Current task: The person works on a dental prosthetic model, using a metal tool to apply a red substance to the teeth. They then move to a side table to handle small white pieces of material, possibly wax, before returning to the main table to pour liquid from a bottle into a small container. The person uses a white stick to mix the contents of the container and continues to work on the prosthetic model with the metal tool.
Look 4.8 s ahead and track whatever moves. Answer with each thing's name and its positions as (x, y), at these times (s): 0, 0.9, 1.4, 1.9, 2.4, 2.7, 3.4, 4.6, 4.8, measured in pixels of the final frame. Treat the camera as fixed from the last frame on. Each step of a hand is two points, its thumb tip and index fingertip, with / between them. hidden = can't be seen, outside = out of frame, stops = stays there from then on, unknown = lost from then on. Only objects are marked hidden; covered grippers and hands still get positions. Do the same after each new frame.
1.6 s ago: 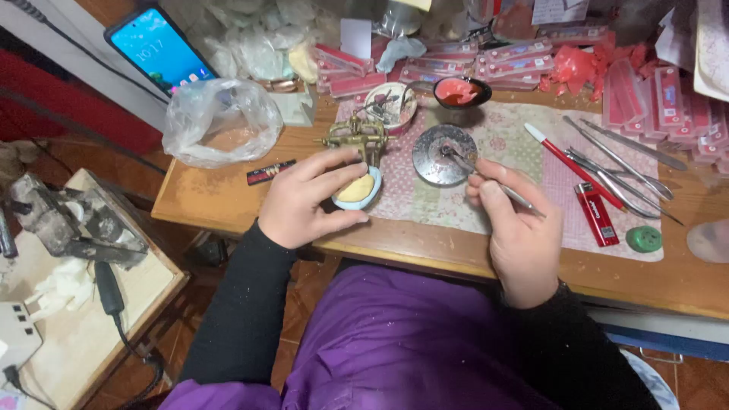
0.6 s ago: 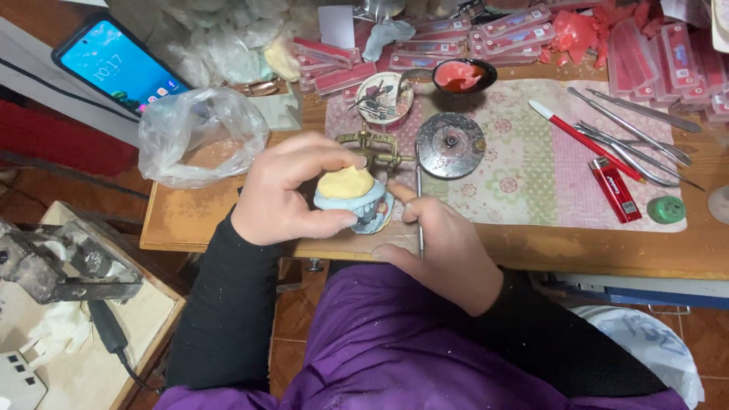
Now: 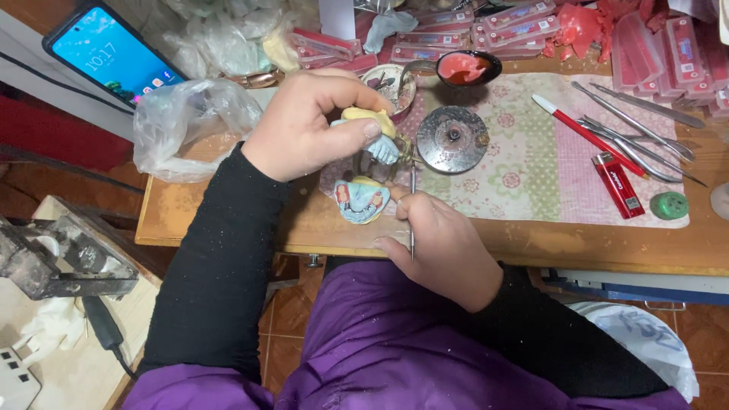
dental model on brass articulator: (369, 159) (369, 164) (366, 162) (365, 160) (351, 158) (355, 162) (351, 157) stops
metal wax carving tool: (411, 207) (408, 206) (403, 209) (416, 197) (501, 186) (505, 168) (498, 171) (503, 193) (503, 193)
left hand: (374, 130)/(383, 109) (368, 125)/(385, 106) (362, 113)/(378, 104) (350, 121)/(364, 74) (353, 180)/(348, 87) (361, 185)/(349, 107) (289, 199)/(287, 190) (298, 192)/(290, 190) (288, 260)/(276, 253)
right hand: (384, 246)/(405, 214) (384, 245)/(397, 216) (382, 250)/(392, 213) (392, 248)/(406, 214) (490, 234)/(480, 217) (538, 181)/(521, 167) (525, 196)/(525, 198) (346, 266)/(338, 261) (312, 260)/(292, 261)

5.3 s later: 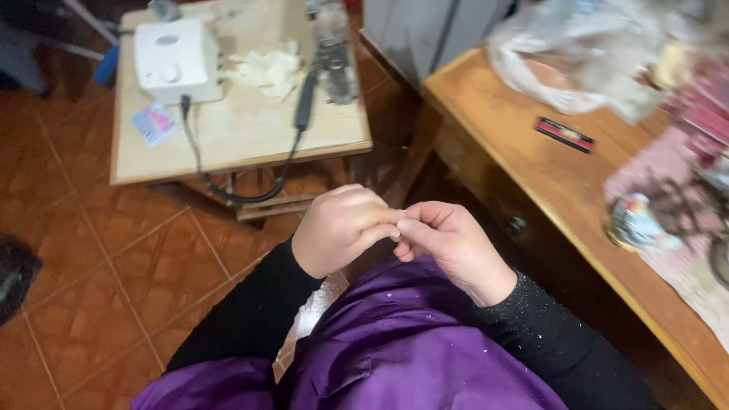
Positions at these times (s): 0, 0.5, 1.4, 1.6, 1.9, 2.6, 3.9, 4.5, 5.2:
small white artificial tooth: hidden (322, 204) (315, 203) (318, 201) (318, 200) (317, 200) hidden hidden (313, 192)
corded rotary grinder handpiece: (305, 100) (305, 100) (305, 100) (305, 100) (305, 100) (305, 100) (341, 154) (365, 181) (348, 198)
left hand: (396, 233)/(398, 220) (317, 211)/(309, 194) (316, 206)/(308, 196) (316, 206)/(310, 192) (313, 203)/(312, 187) (314, 198)/(311, 186) (254, 94)/(251, 91) (266, 88)/(268, 90) (313, 193)/(318, 181)
right hand: (405, 222)/(396, 230) (330, 205)/(324, 207) (325, 200)/(320, 211) (327, 198)/(322, 205) (327, 197)/(321, 204) (324, 197)/(327, 206) (338, 159)/(330, 154) (348, 169)/(340, 157) (323, 202)/(328, 201)

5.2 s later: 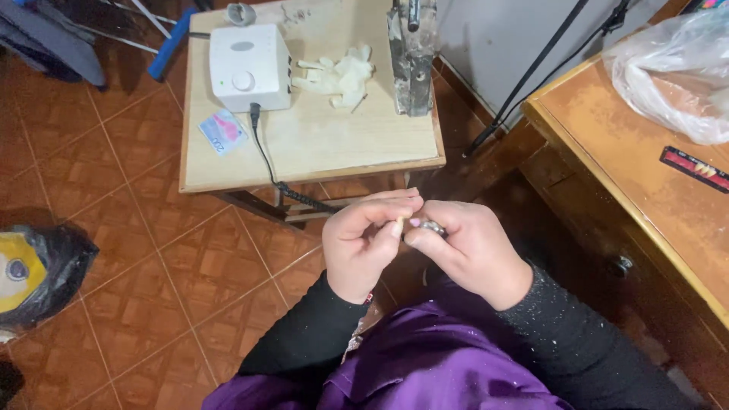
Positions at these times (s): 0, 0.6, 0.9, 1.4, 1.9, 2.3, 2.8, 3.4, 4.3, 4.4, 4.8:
corded rotary grinder handpiece: (432, 228) (431, 228) (429, 228) (427, 230) (446, 222) (450, 218) (453, 219) (439, 229) stops
right hand: (409, 233)/(411, 230) (409, 233)/(414, 229) (408, 233)/(414, 230) (407, 234)/(411, 230) (421, 223)/(426, 232) (418, 218)/(425, 229) (418, 220)/(427, 232) (410, 236)/(422, 229) stops

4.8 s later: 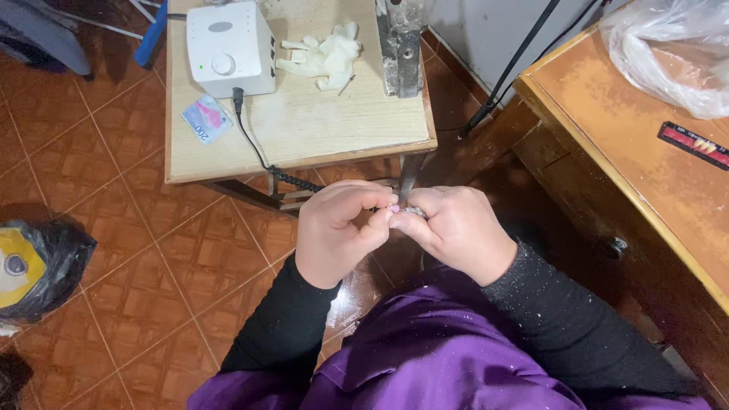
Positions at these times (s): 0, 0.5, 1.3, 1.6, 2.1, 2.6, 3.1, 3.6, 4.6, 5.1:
small white artificial tooth: (390, 210) (391, 207) (390, 207) (390, 208) (390, 208) (388, 209) (392, 208) (390, 208) (391, 208) (375, 206)
corded rotary grinder handpiece: (415, 212) (415, 208) (414, 209) (414, 209) (411, 210) (413, 210) (417, 206) (414, 207) (414, 207) (425, 189)
left hand: (387, 213)/(387, 200) (391, 207)/(390, 196) (387, 210)/(390, 195) (387, 210)/(391, 196) (388, 208)/(389, 197) (387, 210)/(387, 197) (390, 210)/(390, 194) (387, 209)/(388, 197) (388, 209)/(390, 199) (372, 207)/(375, 198)
right hand: (391, 218)/(401, 212) (391, 215)/(394, 205) (392, 214)/(401, 210) (392, 215)/(410, 212) (389, 215)/(394, 214) (389, 215)/(403, 215) (392, 214)/(407, 209) (390, 217)/(412, 211) (390, 213)/(412, 214) (405, 190)/(416, 207)

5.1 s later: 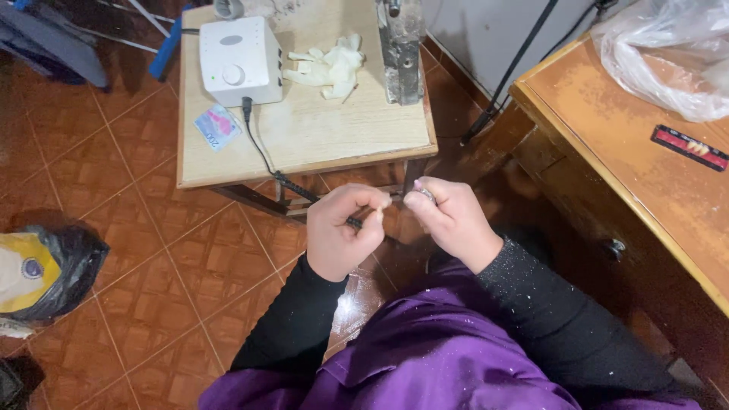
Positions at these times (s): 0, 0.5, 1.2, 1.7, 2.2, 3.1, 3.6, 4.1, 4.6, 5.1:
corded rotary grinder handpiece: (427, 195) (405, 161) (385, 95) (377, 97) stops
left hand: (376, 212)/(379, 204) (300, 111)/(306, 125) (301, 112)/(301, 100) (314, 173)/(309, 176) (535, 245)/(527, 258) (678, 194)/(697, 180) outside outside outside outside
right hand: (408, 196)/(419, 213) (395, 135)/(404, 124) (377, 93)/(371, 78) (253, 218)/(261, 213) (587, 277)/(598, 264) outside outside outside outside outside

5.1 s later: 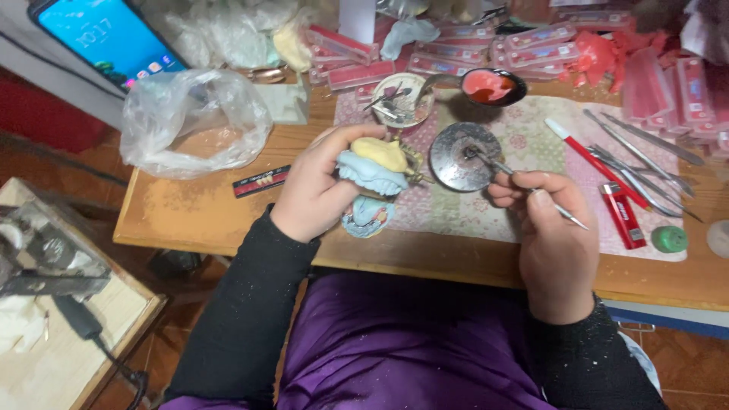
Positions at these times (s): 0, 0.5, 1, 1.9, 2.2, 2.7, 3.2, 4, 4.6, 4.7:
dental model on brass articulator: (375, 180) (364, 173) (340, 157) stops
metal wax carving tool: (531, 190) (555, 187) (569, 161) (587, 194) stops
round metal alcohol burner: (465, 157) (465, 157) (465, 157) (472, 176) (482, 181) (484, 178) (482, 179) (471, 177) (483, 174) (477, 172)
small brass burner cap: (505, 161) (505, 161) (505, 161) (505, 192) (513, 200) (510, 199) (525, 201) (517, 200) (516, 191) (539, 179)
left hand: (353, 180)/(378, 133) (358, 160)/(368, 129) (338, 142)/(334, 106) (437, 259)/(450, 233) (469, 262)/(483, 215) (473, 259)/(493, 209) (486, 261)/(501, 210) (471, 258)/(487, 207) (478, 256)/(496, 205) (476, 257)/(495, 203)
right hand: (537, 191)/(522, 177) (569, 187)/(546, 172) (559, 205)/(559, 175) (497, 202)/(516, 193) (503, 209)/(524, 200) (523, 210)/(517, 192) (525, 217)/(534, 195) (517, 213)/(533, 201) (531, 206)/(526, 188) (543, 195)/(544, 176)

